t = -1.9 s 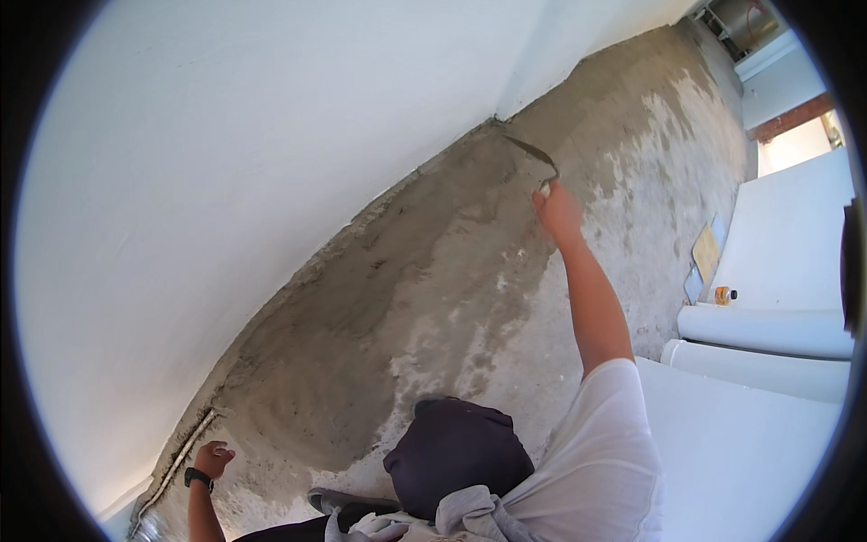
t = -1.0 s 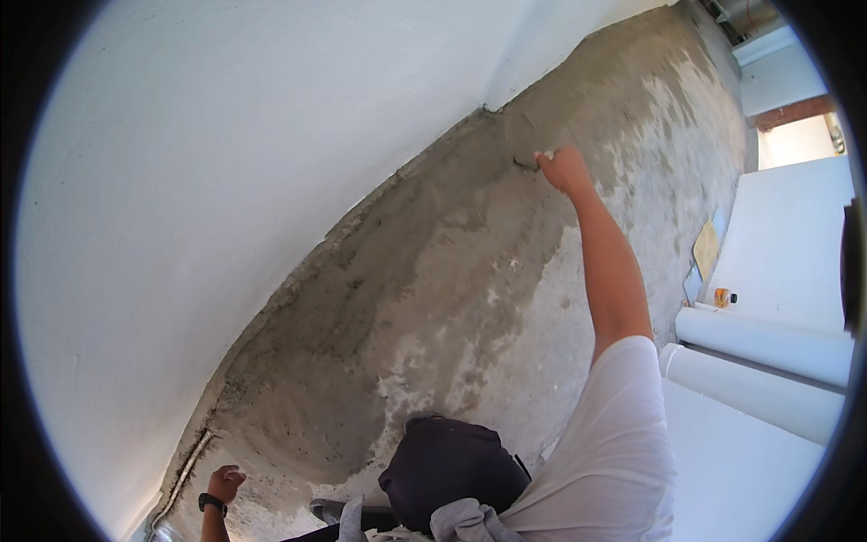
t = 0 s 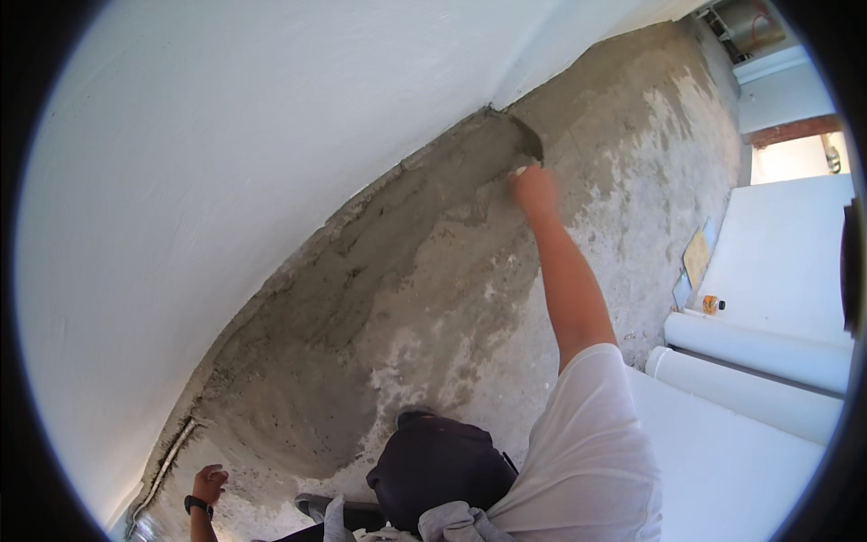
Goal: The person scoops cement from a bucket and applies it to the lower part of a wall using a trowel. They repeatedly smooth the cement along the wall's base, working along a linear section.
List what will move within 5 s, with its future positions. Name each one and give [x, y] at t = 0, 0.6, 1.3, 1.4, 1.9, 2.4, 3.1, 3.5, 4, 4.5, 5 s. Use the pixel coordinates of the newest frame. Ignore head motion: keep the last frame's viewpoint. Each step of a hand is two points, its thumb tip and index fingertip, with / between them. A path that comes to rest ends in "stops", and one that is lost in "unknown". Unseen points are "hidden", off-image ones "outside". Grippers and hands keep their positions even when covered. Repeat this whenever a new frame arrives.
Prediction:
pointed metal trowel: [531, 144] [558, 157] [434, 229] [470, 207] [533, 127] [525, 122] [520, 131] [515, 131] [465, 174] [470, 159] [452, 168]
right hand: [514, 175]/[526, 177] [533, 183]/[547, 187] [424, 278]/[441, 273] [453, 255]/[473, 251] [521, 154]/[536, 157] [526, 163]/[536, 160] [520, 172]/[531, 169] [511, 170]/[523, 168] [482, 210]/[493, 198] [471, 208]/[484, 201] [462, 214]/[474, 205]

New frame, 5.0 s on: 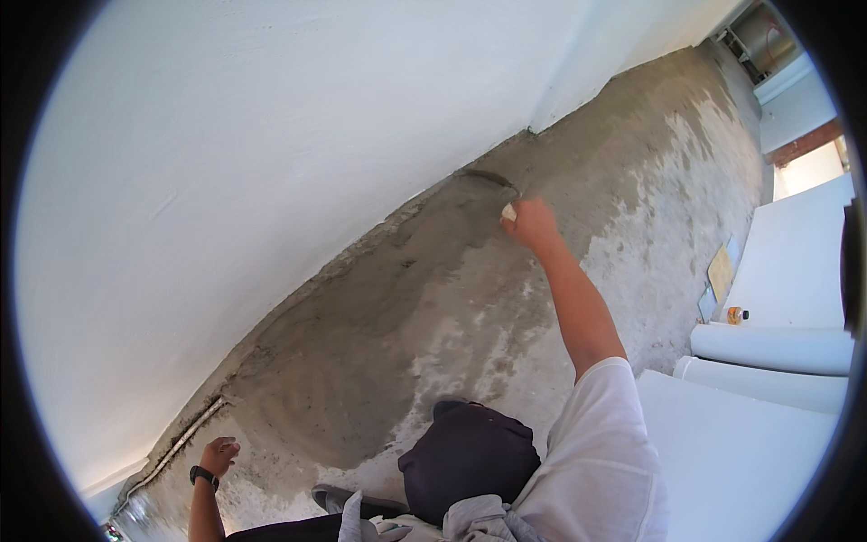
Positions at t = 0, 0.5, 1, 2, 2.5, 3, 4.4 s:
pointed metal trowel: [496, 182] [456, 215] [450, 208] [567, 159] [580, 152] [553, 157] [574, 145]
right hand: [504, 222]/[515, 215] [483, 243]/[490, 231] [470, 247]/[477, 236] [556, 190]/[567, 187] [560, 171]/[565, 180] [570, 167]/[584, 176] [582, 146]/[590, 166]

